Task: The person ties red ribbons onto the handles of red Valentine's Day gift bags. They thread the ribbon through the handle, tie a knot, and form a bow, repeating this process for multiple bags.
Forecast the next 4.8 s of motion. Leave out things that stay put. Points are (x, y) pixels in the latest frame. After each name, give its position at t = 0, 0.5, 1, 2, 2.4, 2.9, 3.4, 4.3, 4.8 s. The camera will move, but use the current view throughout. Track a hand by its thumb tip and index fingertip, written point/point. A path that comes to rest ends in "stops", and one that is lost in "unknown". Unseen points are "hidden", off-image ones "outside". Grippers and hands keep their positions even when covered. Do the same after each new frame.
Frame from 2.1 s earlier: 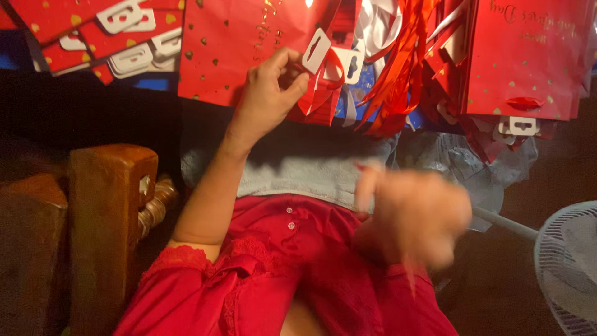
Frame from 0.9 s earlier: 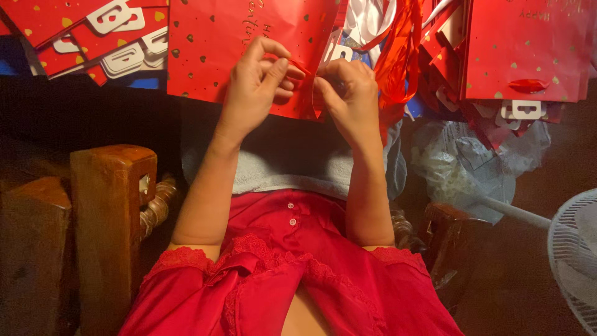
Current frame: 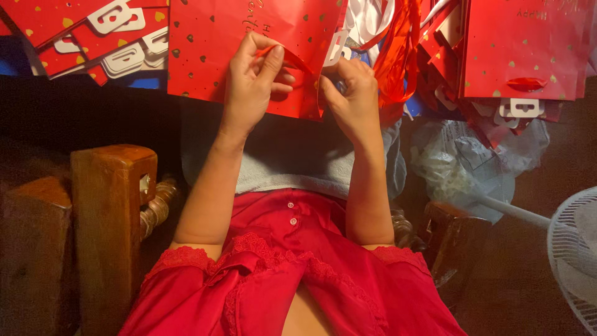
red satin ribbon: (291, 58) (271, 52) (296, 49) (291, 40) (284, 26) (281, 8) (268, 24) (256, 28) (202, 42)
left hand: (281, 47)/(280, 51) (289, 51)/(290, 55) (308, 66)/(299, 65) (309, 69)/(301, 62) (308, 69)/(303, 67) (305, 62)/(300, 54) (301, 62)/(295, 53) (260, 37)/(264, 31) (160, 23)/(172, 13)

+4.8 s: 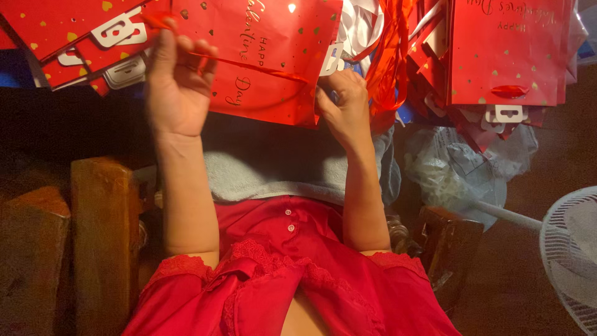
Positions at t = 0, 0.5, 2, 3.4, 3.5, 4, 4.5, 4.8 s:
red satin ribbon: (201, 54) (159, 57) (292, 76) (286, 54) (276, 38) (281, 42) (280, 43) (278, 35)
left hand: (161, 37)/(172, 27) (49, 29)/(53, 13) (304, 35)/(295, 40) (287, 11)/(291, 40) outside/(271, 21) (274, 15)/(284, 18) (277, 18)/(287, 19) (267, 12)/(275, 7)
right hand: (317, 89)/(317, 85) (319, 89)/(321, 86) (314, 73)/(312, 41) (367, 32)/(361, 32) (369, 30)/(364, 29) (404, 33)/(397, 21) (370, 27)/(372, 14) (372, 29)/(373, 16)

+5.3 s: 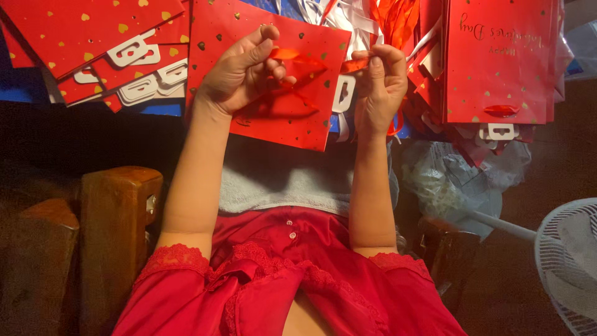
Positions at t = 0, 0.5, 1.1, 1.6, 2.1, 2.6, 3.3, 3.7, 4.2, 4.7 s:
red Valentine's gift bag: (266, 77) (267, 80) (261, 74) (260, 72) (260, 73) (261, 71) (260, 71) (251, 66) (241, 71) (262, 84)
red satin ribbon: (284, 58) (290, 70) (282, 64) (291, 73) (297, 87) (311, 84) (325, 71) (361, 84) (419, 105) (499, 134)
left hand: (269, 39)/(279, 30) (274, 51)/(286, 47) (263, 45)/(273, 41) (276, 54)/(289, 50) (280, 56)/(291, 54) (279, 54)/(291, 52) (327, 102)/(318, 53) (298, 98)/(302, 72) (269, 110)/(271, 85) (308, 137)/(317, 112)
right hand: (376, 59)/(378, 49) (380, 61)/(382, 48) (334, 74)/(332, 62) (331, 72)/(336, 54) (340, 65)/(340, 63) (351, 62)/(351, 65) (372, 55)/(372, 34) (336, 89)/(322, 72) (301, 143)/(285, 127) (351, 147)/(364, 82)

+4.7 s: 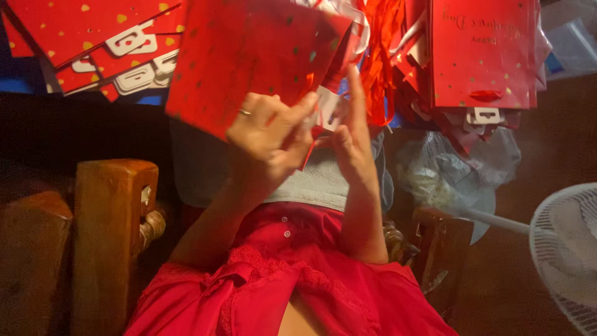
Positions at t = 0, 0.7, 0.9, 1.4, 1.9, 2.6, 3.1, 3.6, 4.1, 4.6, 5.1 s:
red Valentine's gift bag: (257, 70) (469, 71) (455, 64) (468, 51) stops
red Valentine's gift bag: (82, 19) (82, 19) (82, 19) (82, 19) (123, 17) (162, 47) (255, 73) (253, 77) (254, 76) (253, 78) (247, 69)
red satin ribbon: hidden hidden hidden hidden hidden hidden hidden (353, 103) (311, 111) (311, 98) (310, 85)
left hand: (303, 125)/(310, 97) (377, 185)/(402, 161) (371, 192)/(396, 171) (299, 113)/(306, 85) (156, 50)/(131, 33) (239, 66)/(227, 72) (298, 72)/(294, 76) (297, 70)/(292, 74) (295, 69)/(291, 73) (302, 94)/(306, 87) (301, 83)/(296, 80)
right hand: (344, 132)/(355, 72) (487, 138)/(540, 132) (473, 125)/(526, 128) (299, 94)/(315, 55) (254, 82)/(250, 59) (268, 78)/(263, 58) (344, 80)/(344, 71) (332, 92)/(332, 90) (316, 111)/(318, 110) (318, 113)/(322, 110) (315, 88)/(319, 84)

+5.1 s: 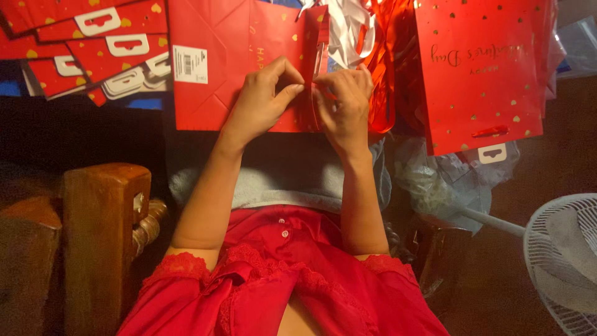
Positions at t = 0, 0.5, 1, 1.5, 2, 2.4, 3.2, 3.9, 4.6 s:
red satin ribbon: (311, 86) (304, 84) (299, 81) (302, 74) (284, 71) (273, 67) (271, 59) (281, 47) (230, 53)
left hand: (301, 83)/(296, 80) (304, 92)/(299, 79) (299, 83)/(293, 81) (306, 92)/(297, 88) (304, 91)/(302, 82) (294, 76)/(292, 72) (297, 83)/(292, 72) (301, 87)/(301, 80) (202, 42)/(210, 38)

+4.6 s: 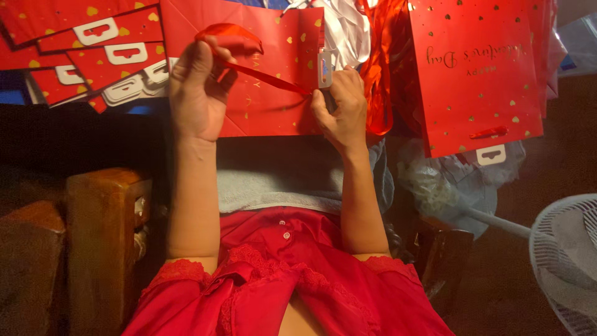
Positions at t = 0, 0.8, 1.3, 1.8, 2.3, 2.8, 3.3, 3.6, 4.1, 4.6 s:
red satin ribbon: (229, 58) (222, 94) (272, 124) (266, 124) (267, 120) (273, 121) (274, 105) (272, 108) (275, 101) (279, 85)
left hand: (200, 47)/(209, 43) (173, 26)/(185, 28) (295, 60)/(290, 68) (297, 55)/(294, 65) (299, 43)/(299, 50) (301, 46)/(301, 49) (302, 45)/(299, 56) (296, 41)/(296, 56) (290, 49)/(296, 55) (283, 54)/(288, 27)
right hand: (317, 92)/(321, 86) (322, 89)/(328, 80) (321, 95)/(323, 58) (324, 97)/(323, 61) (323, 98)/(320, 62) (313, 56)/(310, 47) (336, 45)/(333, 40) (323, 56)/(320, 52) (324, 59)/(321, 49) (328, 55)/(330, 40)

